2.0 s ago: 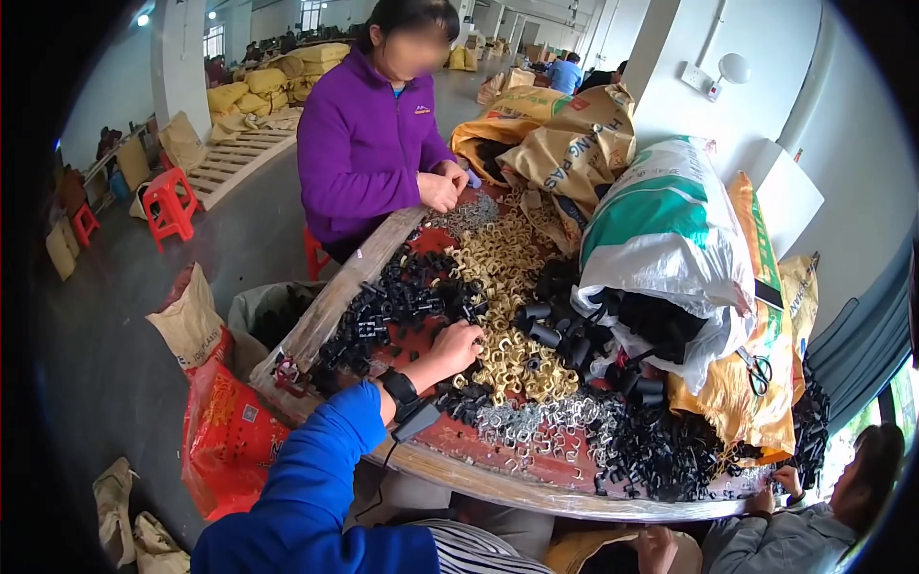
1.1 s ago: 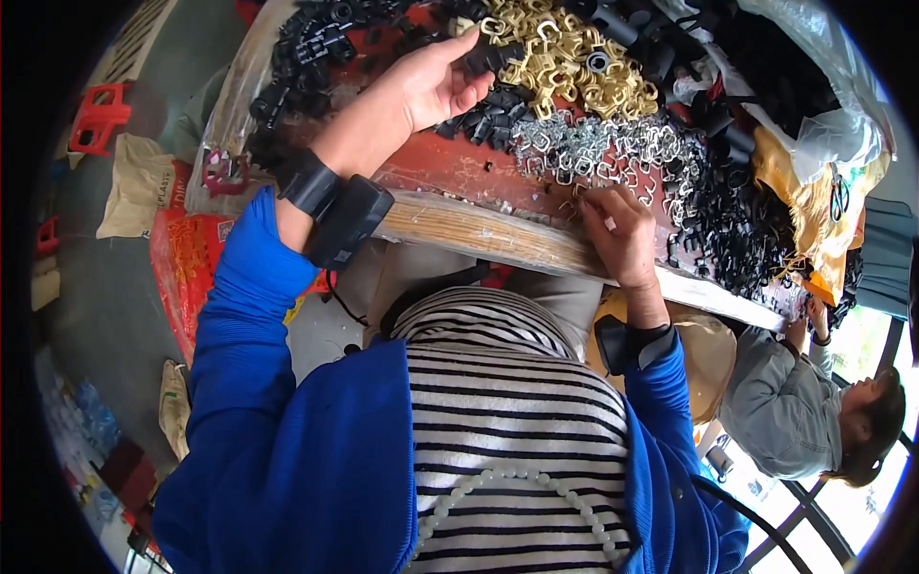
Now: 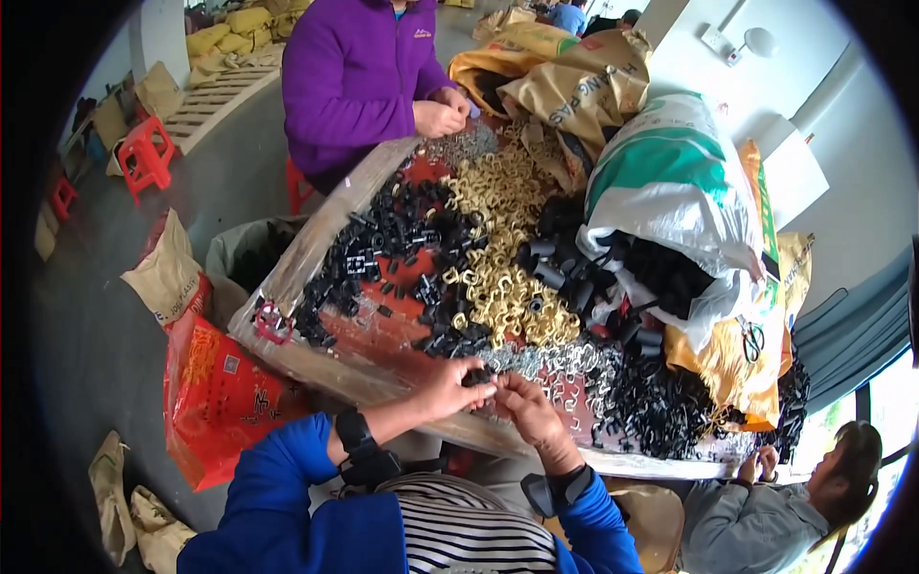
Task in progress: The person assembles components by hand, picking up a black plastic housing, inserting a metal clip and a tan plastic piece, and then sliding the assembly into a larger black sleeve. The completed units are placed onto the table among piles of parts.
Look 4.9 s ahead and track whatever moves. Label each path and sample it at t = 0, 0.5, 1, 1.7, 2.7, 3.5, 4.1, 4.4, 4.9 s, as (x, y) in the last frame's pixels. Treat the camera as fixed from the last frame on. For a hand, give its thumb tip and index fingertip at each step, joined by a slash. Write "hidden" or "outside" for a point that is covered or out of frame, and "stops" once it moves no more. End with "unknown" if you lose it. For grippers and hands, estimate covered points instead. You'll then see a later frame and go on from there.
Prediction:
black plastic housing: (477, 377) (502, 370) (497, 374) (517, 380) (510, 379) (521, 381) (533, 371) (529, 381) (531, 394)
silver metal clip: hidden hidden hidden hidden hidden (554, 389) (538, 389) (536, 395) (536, 399)
left hand: (491, 384)/(487, 379) (518, 379)/(514, 376) (512, 381)/(512, 380) (511, 383)/(517, 393) (502, 373)/(510, 377) (510, 377)/(521, 381) (522, 370)/(531, 371) (515, 378)/(526, 377) (518, 392)/(530, 395)
right hand: (499, 390)/(493, 390) (525, 382)/(517, 384) (519, 387)/(511, 391) (513, 399)/(518, 396) (564, 376)/(566, 373) (565, 386)/(560, 396) (546, 384)/(545, 388) (541, 398)/(541, 403) (533, 418)/(529, 412)

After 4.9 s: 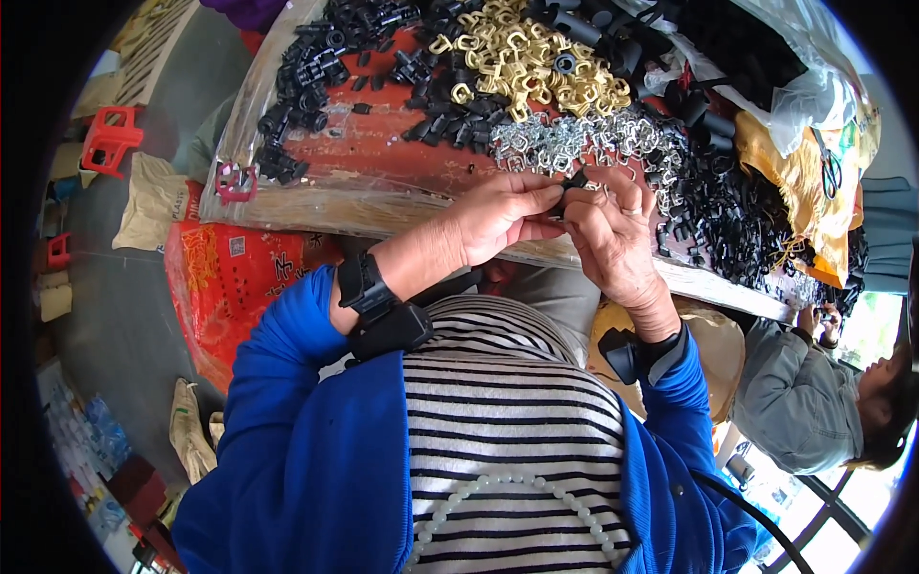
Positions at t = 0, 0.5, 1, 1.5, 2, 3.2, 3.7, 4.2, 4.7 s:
black plastic housing: (572, 187) (574, 194) (572, 216) (532, 158) (499, 148) (563, 197) (562, 200) (555, 183) (543, 194)
tan plastic piece: hidden hidden hidden hidden (519, 108) (576, 182) (562, 199) (560, 177) (543, 194)
left hand: (552, 184)/(571, 188) (556, 189)/(572, 193) (565, 216)/(575, 219) (513, 162)/(530, 168) (481, 151)/(494, 149) (544, 176)/(562, 185) (547, 191)/(563, 201) (548, 169)/(561, 181) (532, 192)/(548, 198)
right hand: (577, 221)/(571, 213) (596, 209)/(598, 198) (589, 232)/(592, 222) (547, 159)/(550, 147) (533, 111)/(532, 102) (576, 193)/(583, 168) (601, 203)/(608, 175) (651, 180)/(661, 180) (642, 180)/(656, 183)

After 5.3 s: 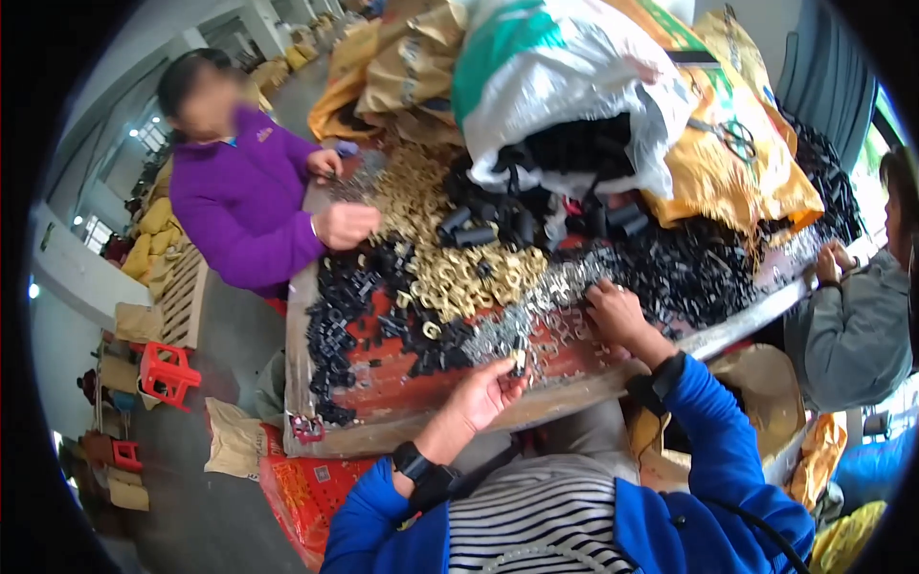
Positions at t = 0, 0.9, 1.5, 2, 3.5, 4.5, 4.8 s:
black plastic housing: (517, 362) (517, 366) (533, 344) (544, 377) (530, 369) (531, 378) (534, 381)
tan plastic piece: (517, 360) (517, 368) (531, 348) hidden (530, 377) hidden hidden
small black plastic button: hidden (573, 310) (539, 341) (550, 383) hidden hidden hidden
large black sleeve: hidden hidden hidden hidden (612, 335) (564, 377) (569, 381)
left hand: (505, 360)/(520, 357) (509, 373)/(520, 368) (526, 353)/(535, 348) (537, 382)/(549, 385) (518, 372)/(530, 365) (535, 377)/(540, 368) (547, 387)/(548, 372)
right hand: (594, 308)/(596, 300) (577, 318)/(571, 306) (543, 352)/(537, 335) (548, 397)/(550, 373) (632, 303)/(605, 313) (569, 347)/(558, 362) (580, 346)/(563, 365)

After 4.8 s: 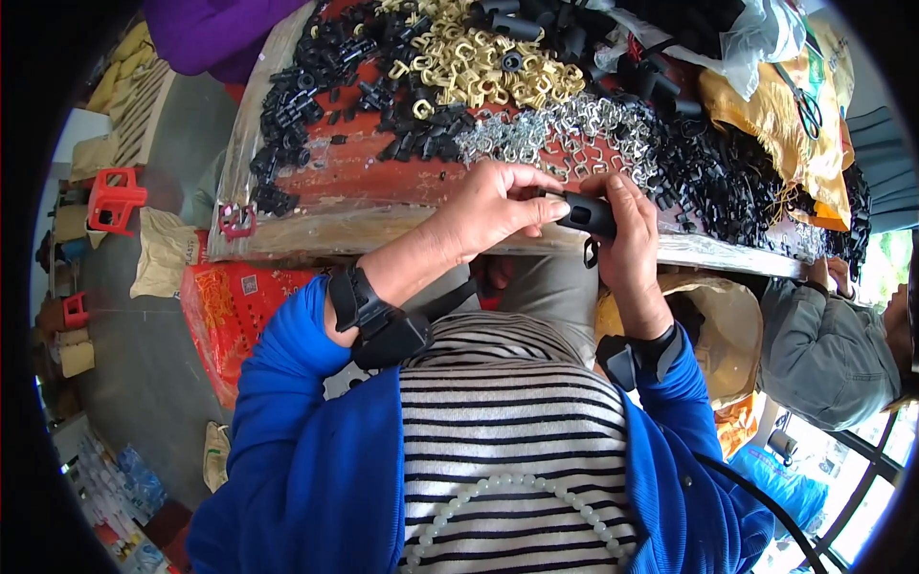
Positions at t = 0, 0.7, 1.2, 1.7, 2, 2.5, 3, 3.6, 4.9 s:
large black sleeve: (586, 215) (574, 184) (575, 250) (547, 202) (545, 214) (551, 290) (589, 222) hidden hidden
left hand: (563, 210)/(563, 196) (546, 157)/(554, 157) (555, 205)/(563, 202) (552, 80)/(574, 107) (559, 84)/(593, 118) (586, 160)/(620, 180) (586, 135)/(602, 147) (644, 414)/(706, 376) (384, 115)/(385, 105)
right hand: (614, 180)/(584, 194) (578, 186)/(569, 145) (555, 282)/(547, 194) (545, 225)/(528, 166) (546, 238)/(532, 185) (557, 311)/(545, 256) (604, 214)/(575, 187) (690, 297)/(693, 284) (552, 199)/(543, 189)

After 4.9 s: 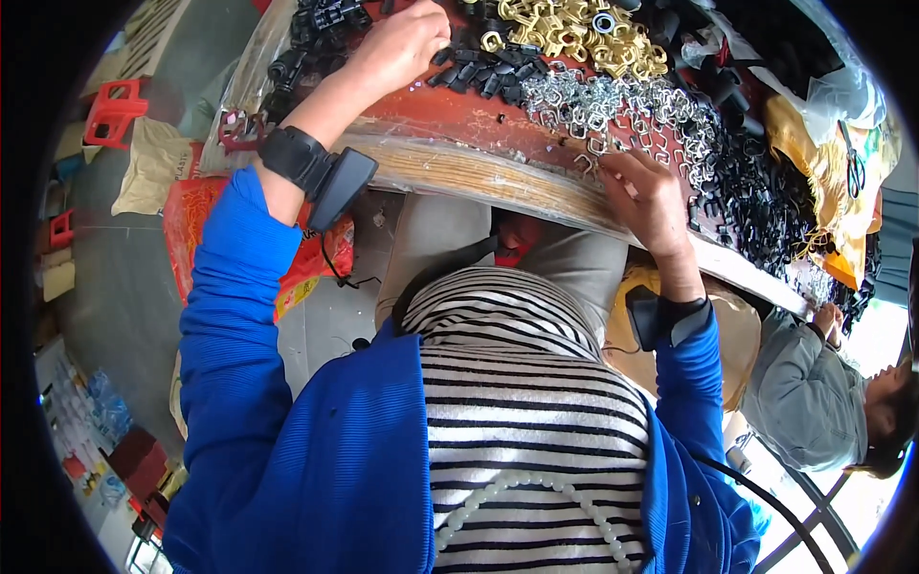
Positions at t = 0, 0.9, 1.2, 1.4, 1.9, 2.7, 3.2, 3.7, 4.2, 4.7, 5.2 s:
black plastic housing: (442, 55) (480, 65) (559, 149) (574, 137) (575, 132) (572, 140) (602, 164) (594, 188) (597, 162) (592, 162) (619, 126)
left hand: (445, 38)/(448, 29) (493, 82)/(489, 69) (573, 173)/(579, 152) (589, 157)/(589, 144) (588, 144)/(583, 134) (590, 158)/(583, 155) (595, 150)/(609, 160) (597, 179)/(605, 190) (586, 151)/(599, 166) (578, 157)/(597, 170) (601, 119)/(617, 126)
right hand: (613, 176)/(606, 163) (574, 132)/(575, 128) (595, 154)/(586, 158) (605, 148)/(595, 152) (611, 142)/(599, 146) (610, 159)/(601, 163) (606, 183)/(611, 184) (604, 200)/(604, 193) (651, 155)/(657, 140) (653, 155)/(658, 152) (637, 146)/(631, 144)

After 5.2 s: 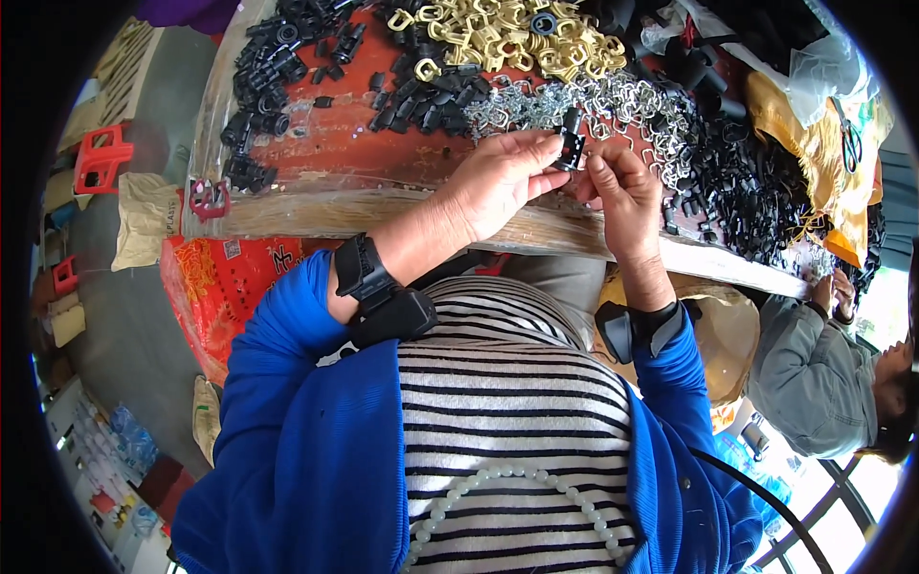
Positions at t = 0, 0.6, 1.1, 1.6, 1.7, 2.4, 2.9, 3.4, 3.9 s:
black plastic housing: (569, 142) (577, 176) (573, 163) (584, 192) (583, 205) (562, 174) (549, 158) (530, 162) (539, 138)
silver metal clip: (586, 162) (598, 204) (586, 180) hidden hidden hidden hidden hidden hidden
tan plastic piece: hidden hidden hidden hidden hidden hidden hidden (569, 56) (592, 114)
left hand: (547, 139)/(567, 142) (552, 171)/(579, 173) (553, 155)/(578, 161) (566, 186)/(586, 190) (566, 199)/(584, 205) (551, 170)/(563, 178) (534, 161)/(548, 166) (515, 163)/(530, 164) (525, 141)/(537, 142)
right hand: (594, 158)/(589, 156) (614, 192)/(609, 194) (596, 175)/(587, 176) (595, 201)/(607, 202) (595, 213)/(607, 216) (604, 139)/(611, 130) (571, 78)/(580, 67) (568, 78)/(568, 60) (601, 113)/(589, 122)

